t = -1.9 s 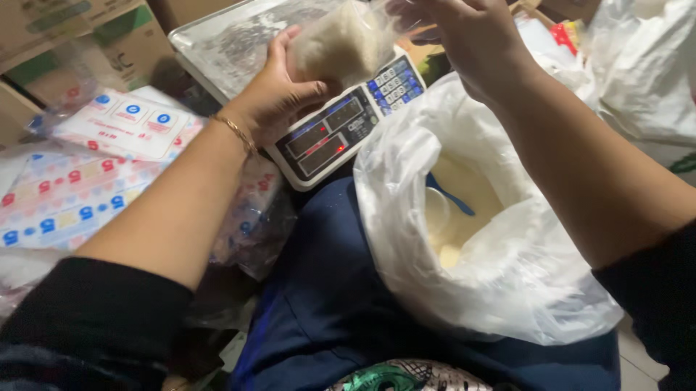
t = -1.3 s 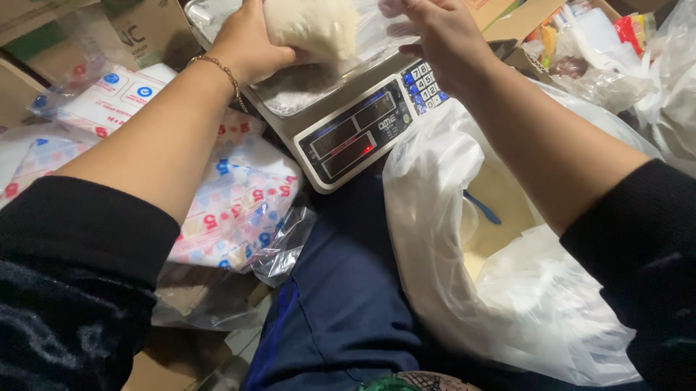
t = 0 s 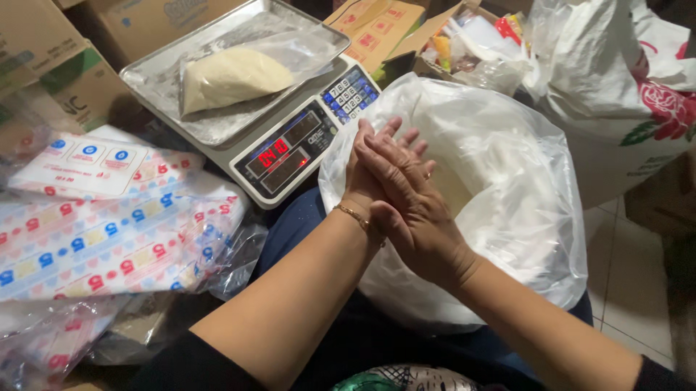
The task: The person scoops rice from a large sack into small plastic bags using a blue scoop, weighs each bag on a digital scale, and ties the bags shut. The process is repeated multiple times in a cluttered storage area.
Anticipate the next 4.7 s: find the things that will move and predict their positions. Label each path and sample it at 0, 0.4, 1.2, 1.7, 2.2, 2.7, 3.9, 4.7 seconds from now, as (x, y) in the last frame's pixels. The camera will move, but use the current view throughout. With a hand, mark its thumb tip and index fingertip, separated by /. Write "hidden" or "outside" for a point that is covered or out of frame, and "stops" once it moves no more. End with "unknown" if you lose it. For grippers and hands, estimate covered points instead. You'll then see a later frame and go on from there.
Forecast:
blue plastic scoop: (420, 192) (420, 192) (420, 192) (420, 192) (420, 192) (405, 182) (416, 184) (429, 178)
left hand: (359, 120)/(404, 114) (381, 124)/(417, 123) (415, 179)/(408, 178) (416, 178)/(410, 179) (411, 170)/(403, 156) (396, 190)/(393, 166) (365, 195)/(369, 157) (369, 196)/(366, 159)
right hand: (377, 204)/(372, 152) (458, 179)/(456, 148) outside/(599, 1) outside (465, 164)/(451, 155) (423, 197)/(419, 195) (421, 188)/(420, 184) (458, 192)/(446, 197)

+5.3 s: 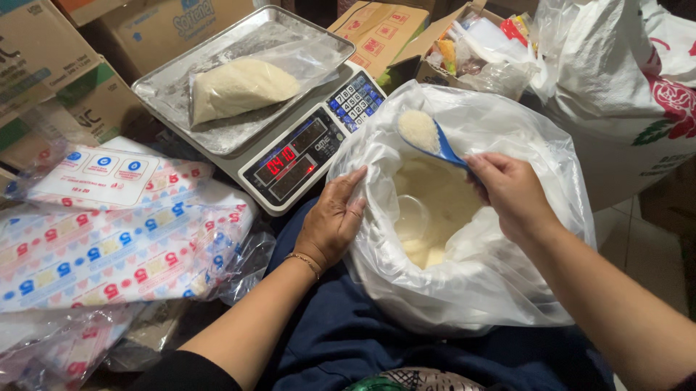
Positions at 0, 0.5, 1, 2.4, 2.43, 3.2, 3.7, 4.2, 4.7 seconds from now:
blue plastic scoop: (435, 141) (378, 69) (335, 70) (446, 184) (444, 186) (408, 199) (415, 195) (404, 202) (432, 183)
right hand: (472, 159)/(462, 169) (413, 79)/(408, 93) (367, 65)/(366, 77) (480, 198)/(476, 208) (475, 199)/(471, 207) (414, 194)/(407, 196) (434, 203)/(439, 200) (407, 201)/(402, 203) (461, 214)/(450, 207)

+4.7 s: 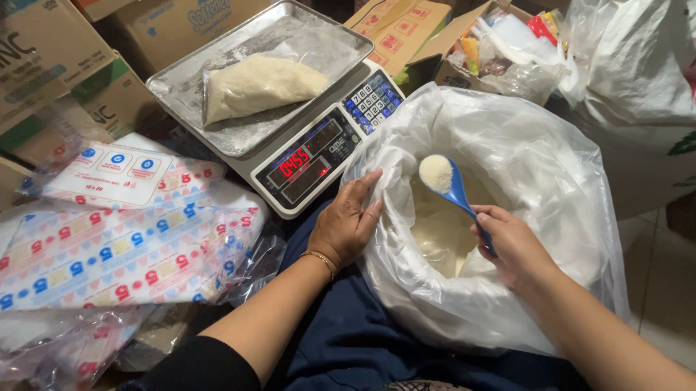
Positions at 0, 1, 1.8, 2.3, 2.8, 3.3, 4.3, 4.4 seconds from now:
blue plastic scoop: (450, 187) (381, 57) (341, 49) (420, 87) (464, 157) (443, 196) (451, 165) (442, 146)
right hand: (480, 219)/(468, 212) (422, 68)/(414, 72) (379, 59)/(366, 55) (465, 108)/(453, 107) (508, 176)/(500, 183) (467, 204)/(463, 198) (489, 196)/(477, 193) (483, 176)/(471, 175)

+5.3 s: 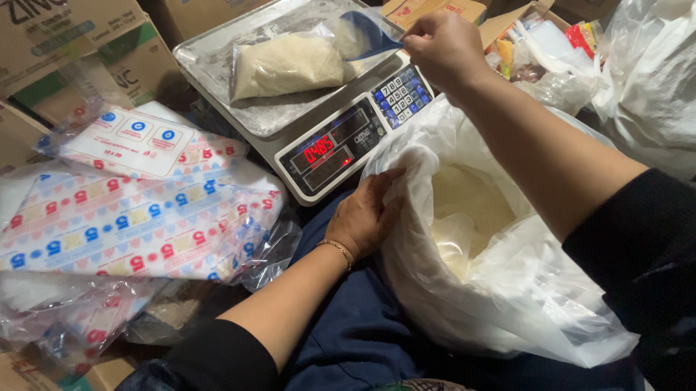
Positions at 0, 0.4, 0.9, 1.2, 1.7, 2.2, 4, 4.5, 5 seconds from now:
small clear plastic bag of rice: (291, 65) (291, 65) (291, 65) (291, 65) (291, 65) (291, 65) (394, 102) (392, 210) (401, 208)
blue plastic scoop: (370, 39) (409, 53) (449, 75) (448, 73) (479, 130) (461, 206) stops
left hand: (398, 201)/(400, 170) (400, 201)/(401, 169) (399, 201)/(402, 169) (399, 201)/(401, 170) (399, 201)/(402, 169) (399, 200)/(402, 170) (350, 206)/(355, 194) (403, 250)/(393, 169) (405, 128)/(423, 134)
right hand: (404, 34)/(406, 35) (447, 61)/(443, 63) (491, 94)/(486, 97) (491, 93)/(484, 96) (528, 149)/(521, 155) (491, 189)/(497, 175) outside (457, 173)/(498, 171) (473, 143)/(484, 152)

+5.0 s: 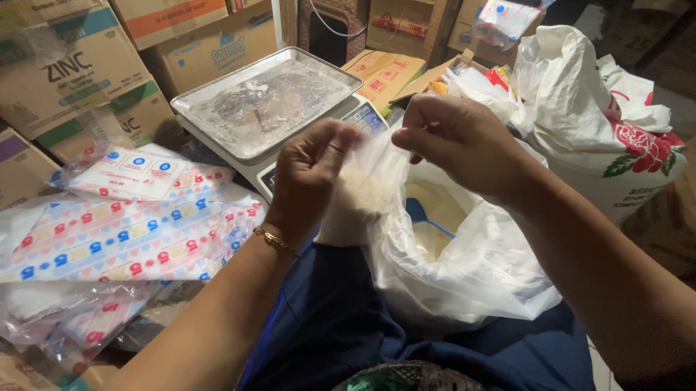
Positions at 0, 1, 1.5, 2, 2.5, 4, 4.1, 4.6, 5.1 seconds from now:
small clear plastic bag of rice: (359, 199) (347, 204) (341, 233) (344, 235) (345, 236) (363, 228) (364, 227) (385, 240) (348, 250)
left hand: (351, 132)/(367, 138) (342, 125)/(354, 146) (379, 202)/(381, 166) (389, 208)/(397, 210) (386, 198)/(387, 216) (360, 218)/(367, 216) (361, 226)/(368, 220) (383, 237)/(392, 239) (342, 167)/(354, 176)
right hand: (400, 137)/(410, 144) (372, 204)/(367, 146) (356, 162)/(345, 175) (328, 157)/(342, 142) (390, 135)/(390, 144) (339, 237)/(335, 227) (338, 243)/(333, 233) (331, 234)/(334, 228) (331, 212)/(321, 193)

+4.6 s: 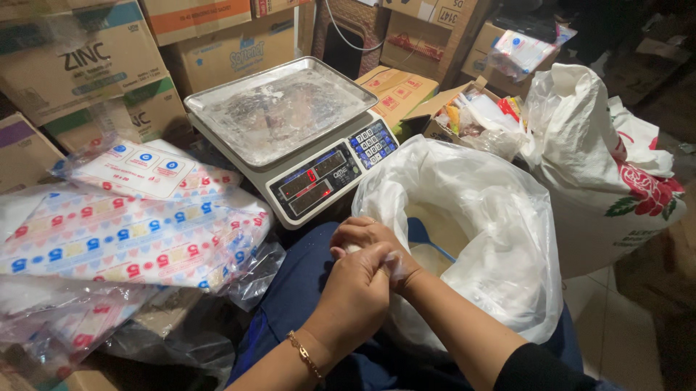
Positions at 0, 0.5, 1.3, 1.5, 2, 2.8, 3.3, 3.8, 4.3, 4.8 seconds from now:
small clear plastic bag of rice: (389, 264) (355, 273) (333, 275) (326, 279) (326, 282) (338, 230) (501, 175) (390, 239) (349, 258) (355, 258)
left hand: (390, 262)/(398, 264) (359, 190)/(370, 200) (368, 233)/(377, 250) (367, 238)/(371, 253) (354, 225)/(356, 245) (359, 199)/(350, 194) (429, 99)/(430, 108) (383, 170)/(383, 169) (339, 204)/(340, 206) (352, 192)/(350, 194)
right hand: (334, 252)/(338, 245) (339, 230)/(330, 210) (349, 207)/(340, 227) (387, 181)/(382, 203) (359, 226)/(352, 208) (390, 200)/(388, 220) (413, 143)/(400, 164) (400, 175)/(386, 164) (359, 212)/(355, 207) (366, 191)/(364, 195)

